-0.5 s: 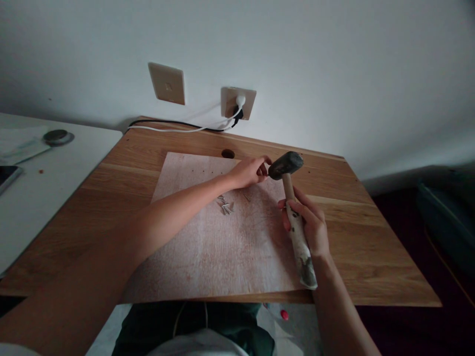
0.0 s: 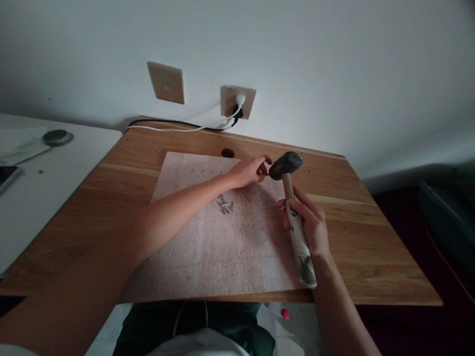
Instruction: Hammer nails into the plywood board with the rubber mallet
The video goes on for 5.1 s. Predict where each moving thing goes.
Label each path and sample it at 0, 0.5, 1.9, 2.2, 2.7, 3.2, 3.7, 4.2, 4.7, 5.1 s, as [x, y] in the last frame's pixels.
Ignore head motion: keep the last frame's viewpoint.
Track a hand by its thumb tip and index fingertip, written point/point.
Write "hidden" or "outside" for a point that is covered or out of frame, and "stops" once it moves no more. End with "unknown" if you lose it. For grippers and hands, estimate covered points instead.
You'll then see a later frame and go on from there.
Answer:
rubber mallet with wooden handle: [292, 206] [303, 199] [291, 204] [289, 204] [289, 203] [284, 203] [281, 204] stops
left hand: [263, 177]/[271, 168] [259, 170]/[267, 163] [252, 169]/[255, 168] [251, 172]/[255, 173] [251, 173]/[257, 176] [252, 176]/[263, 166] stops
right hand: [287, 199]/[282, 183] [299, 201]/[297, 175] [286, 199]/[283, 181] [283, 200]/[281, 181] [284, 200]/[282, 181] [279, 201]/[276, 181] [275, 202]/[271, 182] stops

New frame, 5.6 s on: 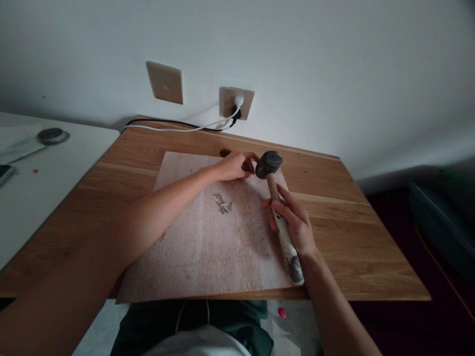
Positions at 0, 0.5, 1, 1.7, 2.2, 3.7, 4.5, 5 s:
rubber mallet with wooden handle: [277, 204] [276, 204] [277, 204] [278, 204] [282, 192] [270, 192] [266, 198] [268, 197]
left hand: [249, 176]/[260, 167] [249, 176]/[260, 167] [249, 176]/[260, 168] [217, 201]/[224, 198] [234, 178]/[240, 179] [238, 176]/[248, 164] stops
right hand: [271, 201]/[268, 182] [271, 202]/[268, 182] [272, 202]/[268, 182] [274, 201]/[272, 183] [275, 191]/[272, 170] [264, 192]/[260, 172] [260, 196]/[254, 178] [262, 195]/[256, 175]

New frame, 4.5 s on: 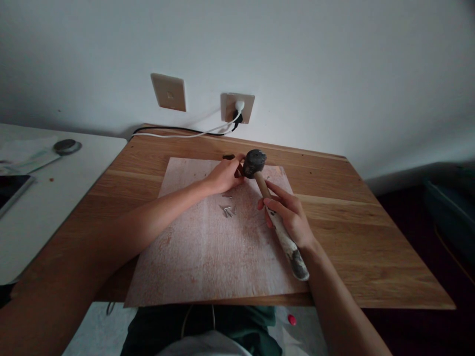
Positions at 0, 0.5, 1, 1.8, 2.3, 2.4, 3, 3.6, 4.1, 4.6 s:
rubber mallet with wooden handle: [269, 201] [272, 200] [270, 202] [269, 202] [271, 199] [273, 198] [270, 200] [269, 200] [263, 198] [258, 201]
left hand: [241, 179]/[249, 165] [242, 178]/[249, 165] [240, 179]/[248, 166] [240, 178]/[248, 165] [237, 179]/[244, 169] [233, 189]/[239, 182] [230, 176]/[236, 176] [232, 175]/[235, 175] [231, 176]/[237, 170] [230, 177]/[238, 164]
right hand: [262, 199]/[257, 181] [265, 198]/[258, 178] [263, 199]/[257, 180] [263, 199]/[257, 180] [265, 198]/[258, 179] [268, 196]/[260, 177] [265, 199]/[257, 179] [264, 199]/[256, 179] [258, 199]/[253, 176] [253, 201]/[245, 178]

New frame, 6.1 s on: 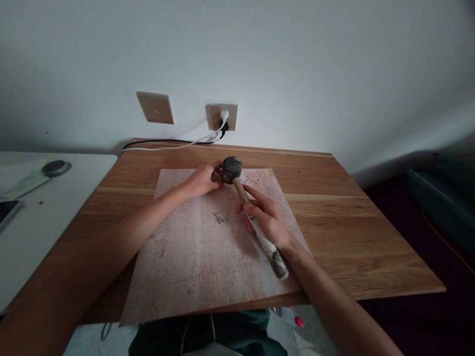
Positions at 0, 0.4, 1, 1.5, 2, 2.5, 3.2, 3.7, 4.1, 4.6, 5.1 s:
rubber mallet with wooden handle: [248, 206] [247, 205] [248, 204] [254, 201] [256, 200] [257, 198] [256, 200] stops
small metal nail: hidden hidden hidden hidden [223, 215] [213, 187] [214, 178] [211, 178] [211, 179] [215, 180] [215, 182]
left hand: [220, 182]/[227, 173] [219, 183]/[227, 172] [221, 182]/[228, 172] [223, 186]/[221, 178] [219, 220]/[223, 219] [217, 190]/[220, 193] [213, 178]/[215, 179] [207, 181]/[212, 182] [206, 181]/[211, 185] [209, 181]/[214, 186] [214, 187]/[220, 178]
right hand: [242, 206]/[236, 184] [242, 207]/[236, 185] [243, 207]/[237, 184] [249, 202]/[244, 180] [252, 201]/[246, 179] [253, 200]/[248, 178] [252, 201]/[248, 179] [251, 202]/[246, 179] stops

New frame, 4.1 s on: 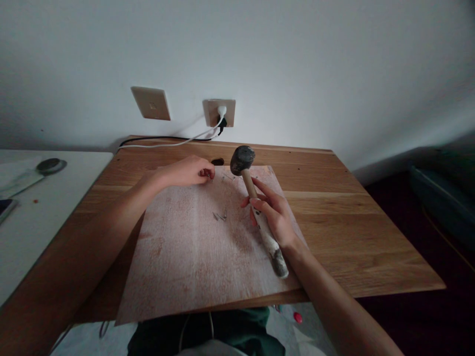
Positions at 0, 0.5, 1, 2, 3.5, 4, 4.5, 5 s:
rubber mallet with wooden handle: [254, 199] [253, 198] [252, 200] [237, 197] [234, 202] stops
left hand: [204, 178]/[209, 183] [207, 179]/[212, 184] [212, 184]/[218, 176] [211, 181]/[215, 169] stops
right hand: [249, 199]/[245, 177] [250, 200]/[245, 178] [247, 200]/[242, 178] [231, 198]/[226, 175] [226, 204]/[221, 182] stops

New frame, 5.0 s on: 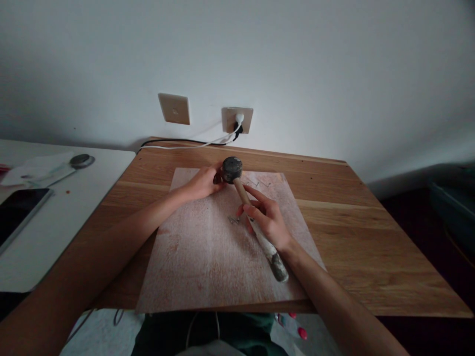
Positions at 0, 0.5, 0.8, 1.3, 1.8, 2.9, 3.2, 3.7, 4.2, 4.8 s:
small metal nail: hidden hidden hidden hidden hidden hidden hidden [230, 217] [217, 181] [217, 181]
left hand: [224, 185]/[230, 172] [223, 185]/[230, 173] [223, 185]/[231, 173] [224, 185]/[232, 171] [224, 183]/[224, 176] [221, 218]/[226, 222] [222, 219]/[225, 221] [220, 219]/[226, 222] [214, 186]/[218, 183] [216, 186]/[218, 183]
right hand: [241, 205]/[237, 186] [242, 207]/[237, 186] [243, 207]/[236, 186] [242, 207]/[235, 186] [248, 202]/[244, 181] [250, 201]/[246, 182] [250, 202]/[246, 182] [250, 202]/[245, 182] [241, 207]/[237, 186] [236, 198]/[232, 178]

